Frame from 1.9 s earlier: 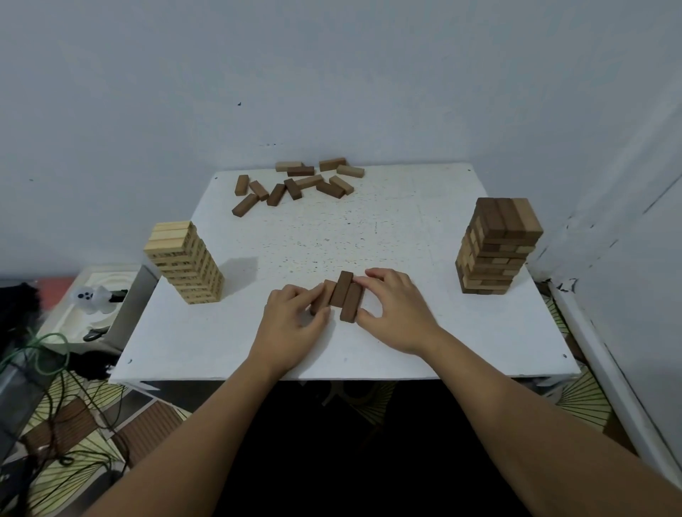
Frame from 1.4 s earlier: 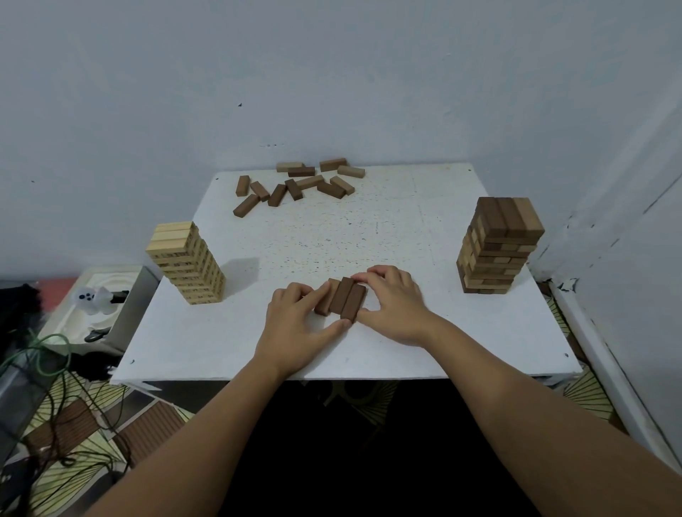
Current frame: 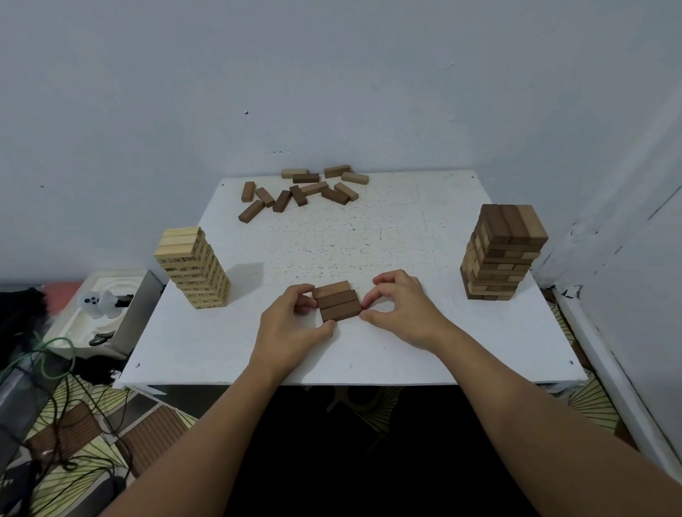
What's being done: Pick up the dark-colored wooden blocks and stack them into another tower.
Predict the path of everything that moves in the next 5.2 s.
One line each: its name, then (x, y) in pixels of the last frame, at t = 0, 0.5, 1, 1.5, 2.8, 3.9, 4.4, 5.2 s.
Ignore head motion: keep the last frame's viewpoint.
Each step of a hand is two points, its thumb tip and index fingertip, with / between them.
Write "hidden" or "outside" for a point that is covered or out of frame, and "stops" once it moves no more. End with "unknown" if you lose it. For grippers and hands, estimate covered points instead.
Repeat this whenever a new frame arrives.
medium brown wooden block: (331, 289) (330, 288) (334, 288) (334, 288) (382, 199) (512, 202) stops
dark brown wooden block: (337, 298) (337, 299) (337, 299) (337, 298) (385, 213) (517, 211) stops
dark brown wooden block: (341, 311) (341, 311) (340, 311) (341, 311) (389, 227) (520, 222) stops
left hand: (333, 325)/(316, 291) (333, 323)/(310, 283) (335, 323)/(313, 282) (335, 328)/(314, 278) (369, 244)/(371, 210) (506, 229)/(501, 196) (504, 236)/(490, 194) (507, 233)/(492, 197)
right hand: (361, 313)/(363, 307) (361, 311)/(360, 295) (361, 311)/(359, 293) (360, 311)/(361, 270) (406, 236)/(396, 189) (544, 233)/(530, 193) (547, 237)/(532, 185) (544, 240)/(527, 193)

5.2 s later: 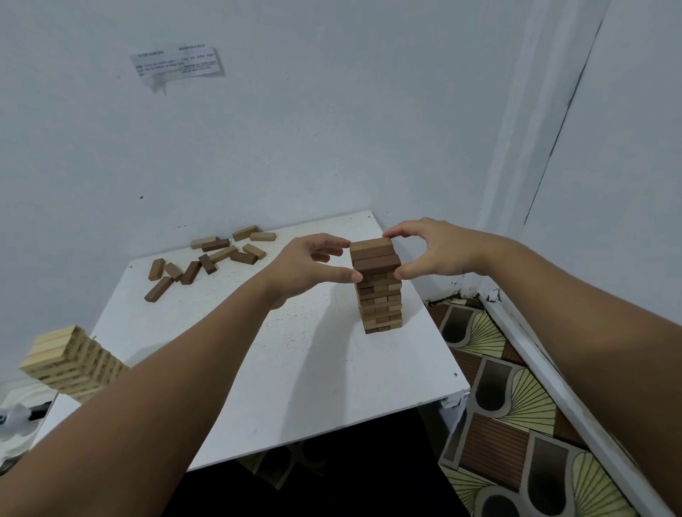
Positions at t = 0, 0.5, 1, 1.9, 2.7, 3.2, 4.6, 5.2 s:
dark brown wooden block: (207, 263) (207, 263) (207, 263) (212, 265) (238, 344) (246, 363) (248, 369) (211, 305)
dark brown wooden block: (243, 257) (243, 257) (243, 257) (233, 263) (250, 342) (258, 364) (260, 368) (226, 304)
tan wooden block: (254, 250) (254, 250) (254, 250) (242, 257) (264, 336) (273, 358) (274, 365) (242, 299)
left hand: (361, 275)/(352, 243) (281, 271)/(279, 261) (217, 295)/(213, 288) (226, 285)/(220, 275) (232, 379)/(244, 365) (259, 389)/(245, 375) (259, 393)/(261, 351) (226, 332)/(222, 284)
right hand: (393, 275)/(383, 234) (327, 226)/(327, 216) (243, 282)/(249, 284) (247, 272)/(240, 261) (270, 364)/(256, 349) (269, 383)/(270, 332) (265, 386)/(264, 347) (237, 325)/(228, 276)

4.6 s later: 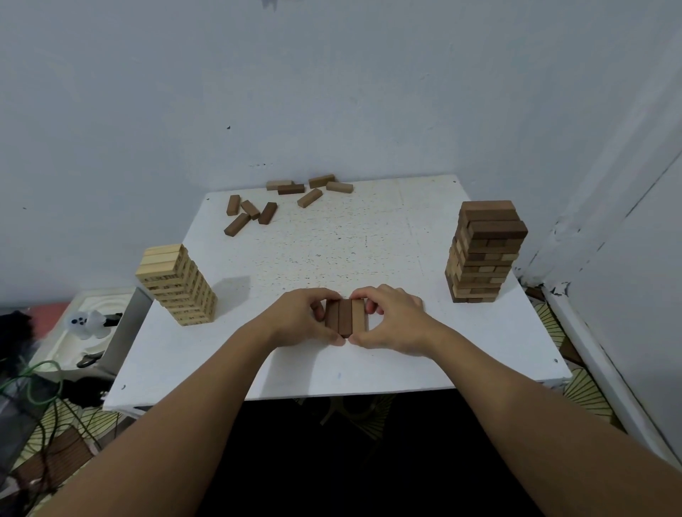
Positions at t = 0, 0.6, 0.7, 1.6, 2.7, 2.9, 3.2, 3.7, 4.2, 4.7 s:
dark brown wooden block: (332, 316) (315, 245) (325, 227) (484, 206) stops
dark brown wooden block: (345, 317) (331, 245) (341, 227) (502, 208) stops
tan wooden block: (358, 316) (347, 244) (358, 225) (520, 207) stops
left hand: (344, 340)/(344, 300) (329, 274)/(327, 225) (342, 256)/(337, 205) (502, 230)/(493, 193) (481, 237)/(475, 204) (485, 237)/(475, 197) (473, 173)/(435, 184) (469, 161)/(473, 194) (488, 171)/(510, 196) (468, 165)/(456, 176)
right hand: (351, 334)/(350, 297) (341, 269)/(334, 218) (352, 248)/(342, 196) (511, 229)/(504, 185) (510, 230)/(501, 193) (510, 229)/(502, 189) (562, 167)/(534, 164) (552, 178)/(515, 184) (547, 182)/(510, 185) (546, 176)/(511, 172)

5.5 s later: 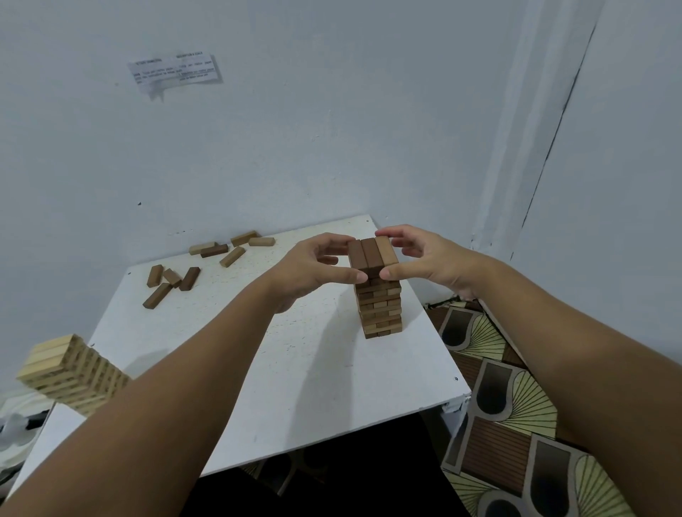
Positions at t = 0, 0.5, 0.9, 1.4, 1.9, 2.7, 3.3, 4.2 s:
dark brown wooden block: (190, 278) (190, 278) (190, 278) (190, 278) (203, 264) (224, 266) (228, 298) (231, 361)
light brown wooden block: (232, 256) (232, 256) (232, 256) (232, 256) (232, 256) (238, 265) (242, 298) (247, 367)
tan wooden block: (261, 242) (261, 242) (261, 242) (261, 242) (261, 241) (249, 264) (252, 296) (261, 365)
left hand: (366, 277)/(358, 243) (301, 226)/(289, 227) (236, 297)/(213, 273) (211, 297)/(198, 281) (218, 270)/(209, 254) (231, 270)/(237, 273) (232, 305)/(242, 304) (265, 383)/(245, 389)
right hand: (378, 277)/(374, 235) (377, 189)/(375, 213) (238, 272)/(247, 250) (245, 297)/(250, 279) (255, 258)/(253, 238) (246, 269)/(243, 269) (251, 303)/(247, 300) (261, 362)/(257, 339)

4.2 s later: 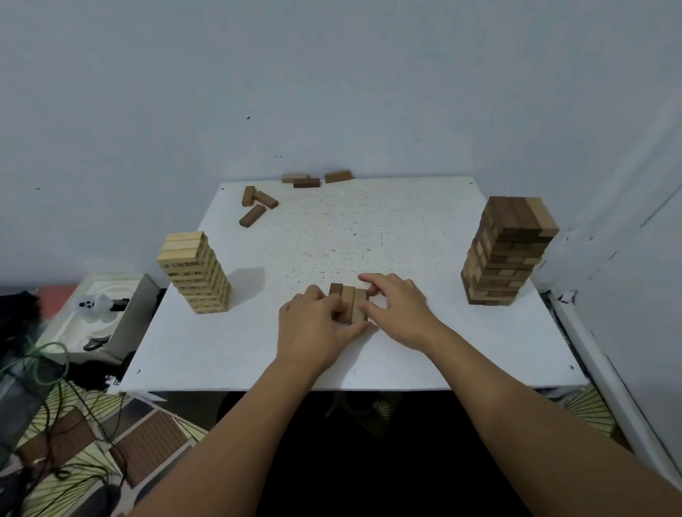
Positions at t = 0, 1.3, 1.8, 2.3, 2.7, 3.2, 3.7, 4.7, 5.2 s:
dark brown wooden block: (336, 293) (338, 290) (337, 290) (337, 290) (338, 289) (337, 288) (352, 206) (522, 191) (521, 193)
light brown wooden block: (347, 303) (340, 301) (340, 301) (340, 300) (341, 300) (341, 300) (354, 219) (525, 203) (526, 205)
tan wooden block: (360, 304) (343, 312) (344, 312) (344, 311) (344, 311) (344, 312) (358, 234) (531, 216) (530, 216)
left hand: (374, 322)/(346, 322) (336, 330)/(316, 300) (337, 327)/(323, 312) (338, 326)/(322, 312) (337, 321)/(314, 278) (338, 320)/(323, 283) (353, 250)/(337, 202) (517, 224)/(504, 186) (521, 226)/(505, 186)
right hand: (362, 301)/(358, 278) (363, 311)/(359, 290) (361, 312)/(359, 295) (361, 311)/(359, 294) (361, 313)/(357, 273) (360, 316)/(345, 279) (375, 243)/(364, 194) (554, 228)/(533, 181) (551, 228)/(534, 182)

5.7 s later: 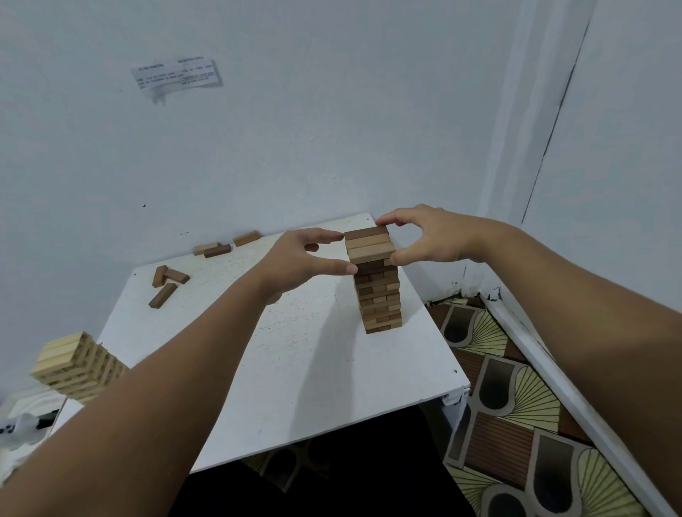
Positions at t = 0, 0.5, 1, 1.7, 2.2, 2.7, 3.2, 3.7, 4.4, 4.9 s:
brown wooden block: (160, 276) (160, 276) (160, 276) (160, 276) (160, 276) (160, 276) (169, 276) (215, 297) (248, 347) (252, 351)
brown wooden block: (163, 295) (163, 295) (163, 295) (163, 295) (163, 295) (168, 286) (178, 283) (219, 304) (256, 353) (261, 357)
brown wooden block: (177, 275) (177, 275) (177, 275) (177, 275) (177, 275) (177, 275) (184, 276) (232, 294) (269, 355) (273, 357)
left hand: (358, 267)/(347, 235) (348, 266)/(340, 253) (349, 265)/(335, 247) (231, 287)/(203, 275) (208, 306)/(185, 294) (172, 293)/(150, 280) (176, 292)/(175, 275) (217, 311)/(216, 312) (259, 364)/(252, 374) (263, 381)/(252, 367)
right hand: (389, 258)/(376, 218) (387, 259)/(373, 219) (387, 261)/(374, 219) (266, 233)/(276, 211) (242, 303)/(246, 285) (217, 281)/(202, 267) (207, 281)/(185, 271) (241, 305)/(233, 296) (277, 364)/(270, 368) (285, 365)/(276, 339)

